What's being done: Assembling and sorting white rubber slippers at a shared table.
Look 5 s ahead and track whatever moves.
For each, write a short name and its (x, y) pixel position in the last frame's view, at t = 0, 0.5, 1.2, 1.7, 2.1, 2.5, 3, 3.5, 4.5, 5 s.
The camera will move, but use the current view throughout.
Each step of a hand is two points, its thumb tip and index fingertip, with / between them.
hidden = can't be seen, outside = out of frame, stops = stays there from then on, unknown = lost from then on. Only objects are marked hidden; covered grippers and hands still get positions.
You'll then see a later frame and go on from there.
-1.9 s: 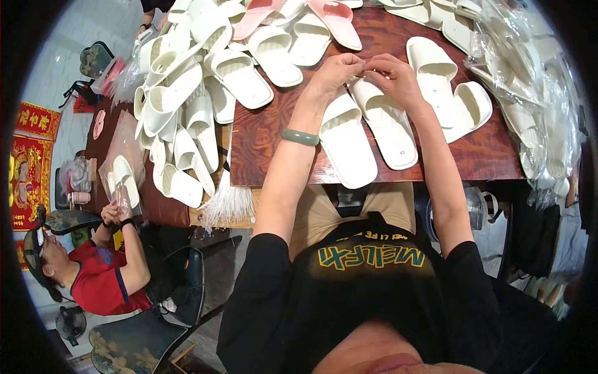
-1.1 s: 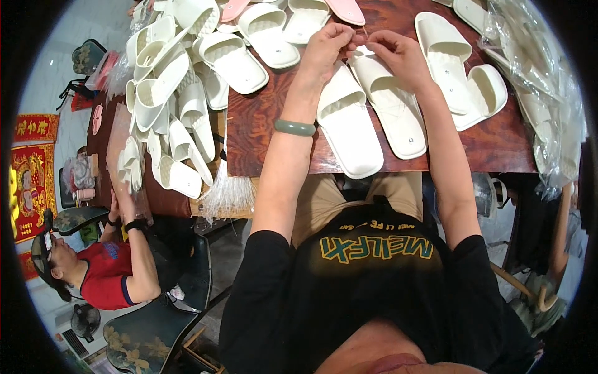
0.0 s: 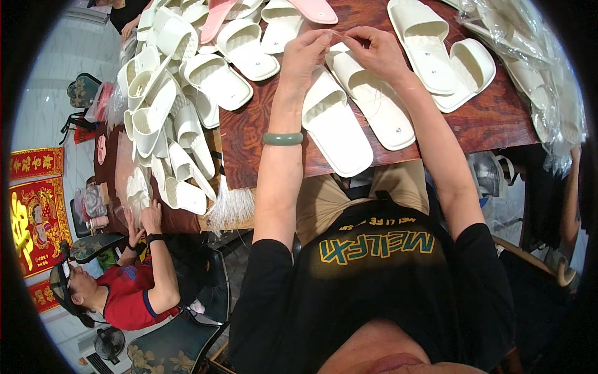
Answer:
thin plastic loop tie: (338, 34) (336, 36) (341, 39) (344, 39) (345, 39) (346, 38) (350, 38) (346, 39) (341, 43) hidden
left hand: (328, 35)/(335, 35) (324, 34)/(332, 33) (332, 39)/(339, 39) (338, 38)/(344, 39) (339, 38)/(345, 38) (340, 40)/(345, 38) (343, 40)/(348, 38) (340, 40)/(345, 39) (328, 41)/(334, 40) (199, 64)/(187, 48)
right hand: (347, 40)/(347, 36) (345, 40)/(347, 35) (347, 40)/(348, 38) (347, 42)/(347, 41) (351, 43)/(350, 42) (352, 42)/(353, 40) (354, 41)/(357, 42) (352, 42)/(353, 42) (351, 46)/(353, 47) (367, 35)/(364, 35)

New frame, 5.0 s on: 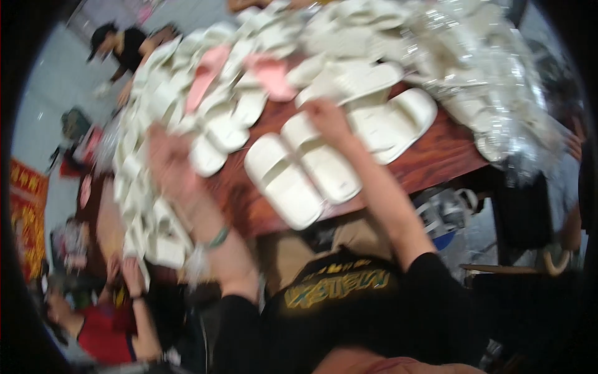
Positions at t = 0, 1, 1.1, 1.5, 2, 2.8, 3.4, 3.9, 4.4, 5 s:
white rubber slipper: (283, 181) (255, 172) (237, 173) (110, 156) (113, 167) hidden hidden hidden hidden hidden
white rubber slipper: (321, 161) (304, 173) (285, 184) (138, 156) (143, 150) (151, 177) stops
white rubber slipper: (350, 84) (350, 84) (350, 84) (350, 84) (350, 84) (350, 84) (350, 84) (333, 94) (284, 168) (286, 188)
white rubber slipper: (313, 68) (313, 68) (313, 68) (313, 68) (313, 68) (313, 68) (313, 68) (302, 65) (287, 102) (320, 150)
left hand: (172, 143)/(163, 129) (279, 165)/(274, 173) (255, 175)/(254, 185) (124, 159)/(123, 164) (131, 160)/(125, 162) (219, 125)/(221, 122) (274, 123)/(272, 129) (268, 126)/(265, 134) (259, 126)/(258, 134) (254, 124)/(255, 134)
right hand: (308, 109)/(306, 109) (307, 103)/(304, 105) (298, 107)/(297, 111) (285, 133)/(286, 131) (284, 128)/(285, 126) (322, 96)/(330, 74) (328, 70)/(342, 48) (317, 70)/(318, 69) (331, 100)/(302, 110) (335, 148)/(323, 147)

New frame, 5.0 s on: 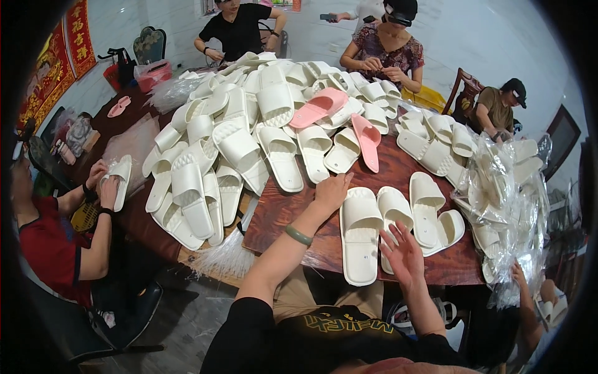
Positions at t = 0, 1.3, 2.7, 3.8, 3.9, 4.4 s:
left hand: (350, 176)/(341, 183) (386, 196)/(384, 201) (370, 175)/(360, 184) (364, 169)/(361, 177) (360, 172)/(359, 179) (364, 175)/(363, 182)
right hand: (409, 228)/(396, 224) (411, 276)/(412, 275) (370, 231)/(370, 229) (371, 233)/(372, 232) (380, 245)/(379, 242) (382, 263)/(384, 253)

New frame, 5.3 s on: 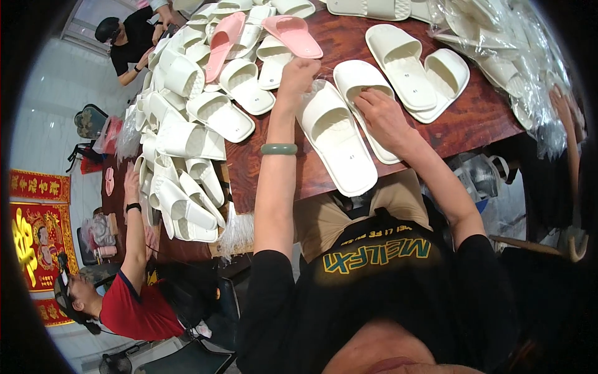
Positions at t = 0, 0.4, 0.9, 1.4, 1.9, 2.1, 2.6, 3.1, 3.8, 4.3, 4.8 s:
white rubber slipper: (367, 108) (368, 101) (373, 118) stops
thin plastic loop tie: hidden hidden hidden hidden (308, 59) (302, 73) (310, 70) (319, 71) (324, 70) (315, 73) (318, 72)
left hand: (313, 61)/(316, 66) (329, 59)/(329, 67) (315, 68)/(322, 70) (293, 74)/(300, 72) (279, 75)/(292, 87) (274, 80)/(285, 88) (280, 67)/(291, 74) (313, 67)/(320, 81) (319, 73)/(325, 72) (304, 69)/(311, 69) (310, 73)/(316, 73)
right hand: (366, 110)/(358, 100) (367, 104)/(356, 94) (368, 93)/(359, 80) (317, 62)/(311, 65) (319, 62)/(316, 61) (314, 75)/(311, 72) (322, 66)/(319, 63) (323, 74)/(319, 71) (328, 66)/(325, 66) (324, 68)/(319, 63) (325, 70)/(319, 57)

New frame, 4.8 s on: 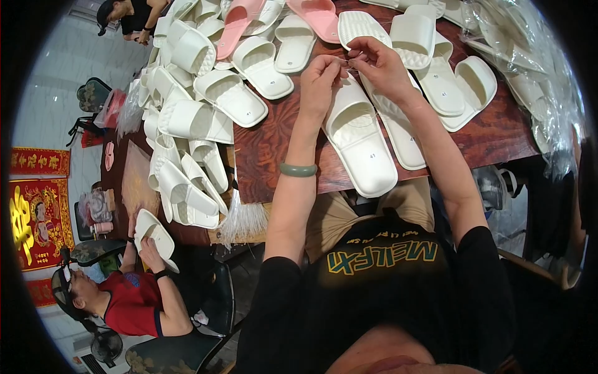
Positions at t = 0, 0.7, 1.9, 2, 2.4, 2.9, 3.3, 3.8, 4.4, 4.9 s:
white rubber slipper: (359, 138) (359, 138) (359, 138) (359, 138) (359, 138) (359, 138) (359, 138) (354, 123) (327, 128) (198, 156)
white rubber slipper: (397, 124) (397, 124) (397, 124) (397, 124) (397, 124) (397, 124) (397, 124) (398, 107) (376, 124) (231, 116)
left hand: (336, 61)/(343, 62) (337, 63)/(345, 64) (337, 63)/(344, 64) (341, 66)/(347, 68) (341, 65)/(346, 66) (241, 43)/(249, 39) (364, 176)/(360, 170) (385, 101)/(366, 111) (353, 104)/(343, 118) (190, 109)/(199, 125)
right hand: (353, 61)/(348, 46) (350, 61)/(349, 47) (351, 62)/(351, 48) (350, 64)/(349, 49) (350, 62)/(349, 49) (359, 49)/(357, 42) (366, 43)/(363, 40) (403, 26)/(401, 23) (393, 34)/(391, 32) (375, 54)/(373, 53)

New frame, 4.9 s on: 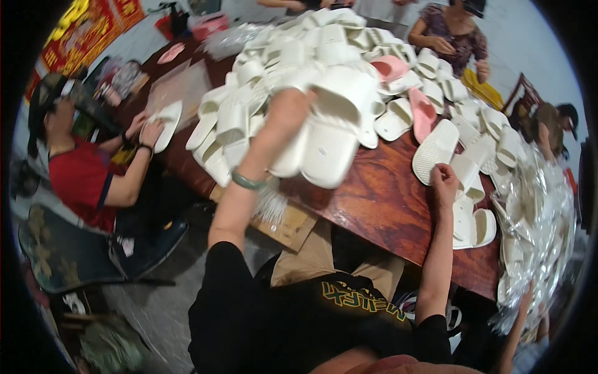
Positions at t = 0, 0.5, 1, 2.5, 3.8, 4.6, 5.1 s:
white rubber slipper: (290, 126) (254, 74) (273, 64) (273, 64) hidden hidden hidden
white rubber slipper: (336, 126) (288, 68) (297, 79) (297, 79) hidden hidden hidden
white rubber slipper: (435, 151) (435, 151) (435, 151) (411, 191) (379, 210) (379, 201) (379, 200)
white rubber slipper: (470, 164) (470, 164) (470, 164) (451, 186) (411, 188) (416, 211) (463, 216)
left hand: (314, 92)/(303, 108) (279, 66)/(264, 69) (400, 123)/(391, 131) (399, 201)/(399, 205) (365, 228)/(361, 215) (370, 184)/(374, 165) (370, 179)/(377, 160)
right hand: (435, 168)/(434, 166) (433, 169)/(433, 168) (427, 167)/(427, 164) (459, 202)/(471, 181) (403, 210)/(412, 198) (437, 204)/(440, 185) (470, 226)/(464, 202)

